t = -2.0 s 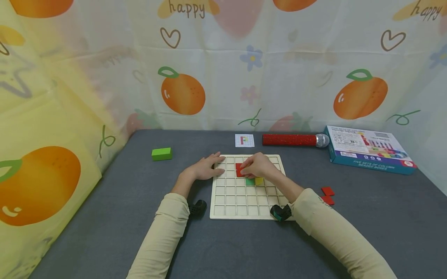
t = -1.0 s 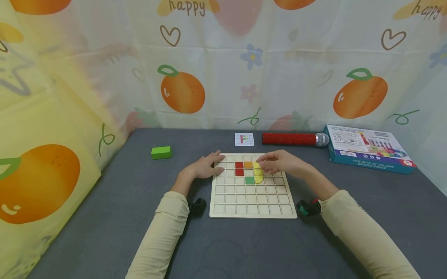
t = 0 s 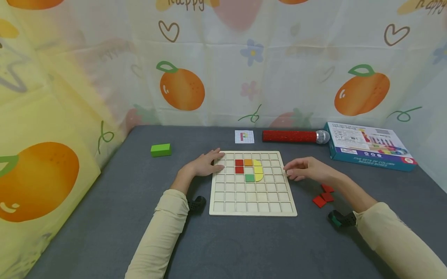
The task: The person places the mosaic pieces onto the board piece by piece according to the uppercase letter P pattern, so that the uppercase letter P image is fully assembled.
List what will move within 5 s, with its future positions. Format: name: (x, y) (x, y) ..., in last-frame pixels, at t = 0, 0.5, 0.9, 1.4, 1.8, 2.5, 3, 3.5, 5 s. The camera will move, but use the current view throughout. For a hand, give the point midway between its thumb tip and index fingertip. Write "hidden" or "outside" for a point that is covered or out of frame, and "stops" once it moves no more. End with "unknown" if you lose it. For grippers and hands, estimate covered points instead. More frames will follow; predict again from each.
red square mosaic tile: (327, 188) (327, 188) (327, 188) (327, 188) (328, 187) (331, 186) (331, 178) (312, 172) (267, 174)
right hand: (281, 171) (297, 172) (307, 174) (314, 178) (320, 182) (321, 183) (321, 179) (305, 171) (262, 172)

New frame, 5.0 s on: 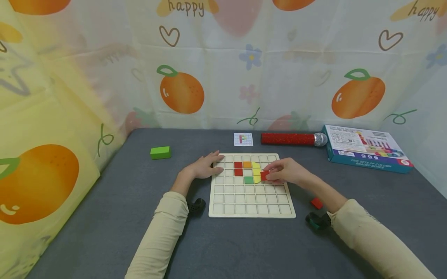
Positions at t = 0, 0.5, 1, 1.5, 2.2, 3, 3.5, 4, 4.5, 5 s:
red square mosaic tile: (265, 176) (257, 177) (250, 178) (245, 178) (240, 178) stops
right hand: (261, 174) (253, 175) (246, 176) (241, 176) (236, 177) (236, 176) (239, 170) (248, 171) (262, 174) (278, 176)

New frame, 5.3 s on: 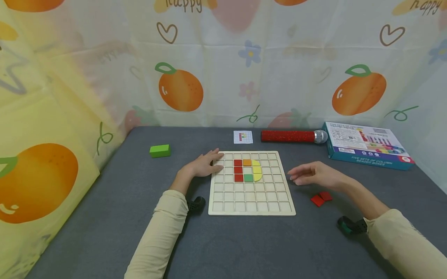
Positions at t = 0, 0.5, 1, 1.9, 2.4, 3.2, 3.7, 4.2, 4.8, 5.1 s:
red square mosaic tile: (325, 196) (325, 196) (327, 198) (327, 193) (327, 191) (327, 188) (322, 183) (307, 179) (290, 179) (285, 178)
right hand: (287, 178) (303, 181) (312, 187) (316, 188) (316, 187) (316, 185) (314, 180) (302, 177) (285, 178) (279, 176)

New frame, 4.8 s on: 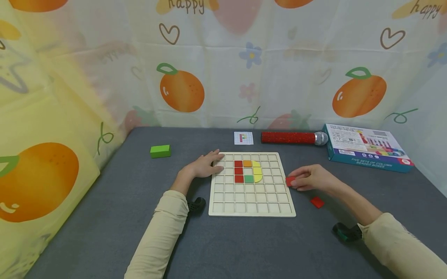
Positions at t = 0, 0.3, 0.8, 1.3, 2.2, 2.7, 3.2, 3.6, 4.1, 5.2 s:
red square mosaic tile: (291, 181) (285, 179) (276, 179) (265, 183) (249, 186) (244, 186) (242, 186) stops
right hand: (285, 179) (280, 177) (271, 177) (260, 181) (244, 184) (239, 184) (237, 185) (237, 184) (235, 184) (239, 181)

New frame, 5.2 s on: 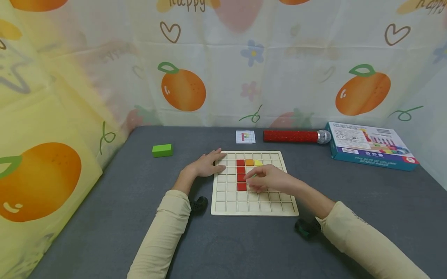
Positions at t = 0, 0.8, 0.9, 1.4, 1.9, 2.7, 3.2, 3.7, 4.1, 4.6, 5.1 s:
red square mosaic tile: (320, 200) (320, 200) (320, 200) (320, 200) (320, 200) (321, 200) (322, 197) (323, 193) (324, 184) (316, 178) (296, 176)
right hand: (241, 181) (272, 182) (275, 181) (288, 183) (299, 185) (309, 195) (309, 194) (310, 191) (314, 185) (309, 176) (289, 176)

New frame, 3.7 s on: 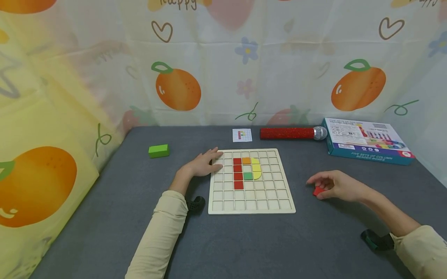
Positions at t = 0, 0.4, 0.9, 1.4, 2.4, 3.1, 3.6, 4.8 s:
red square mosaic tile: (318, 191) (320, 181) (312, 175) (292, 175) (266, 184) (253, 188) (246, 192) (239, 195)
right hand: (307, 189) (310, 182) (305, 173) (286, 173) (262, 182) (249, 186) (242, 190) (235, 190)

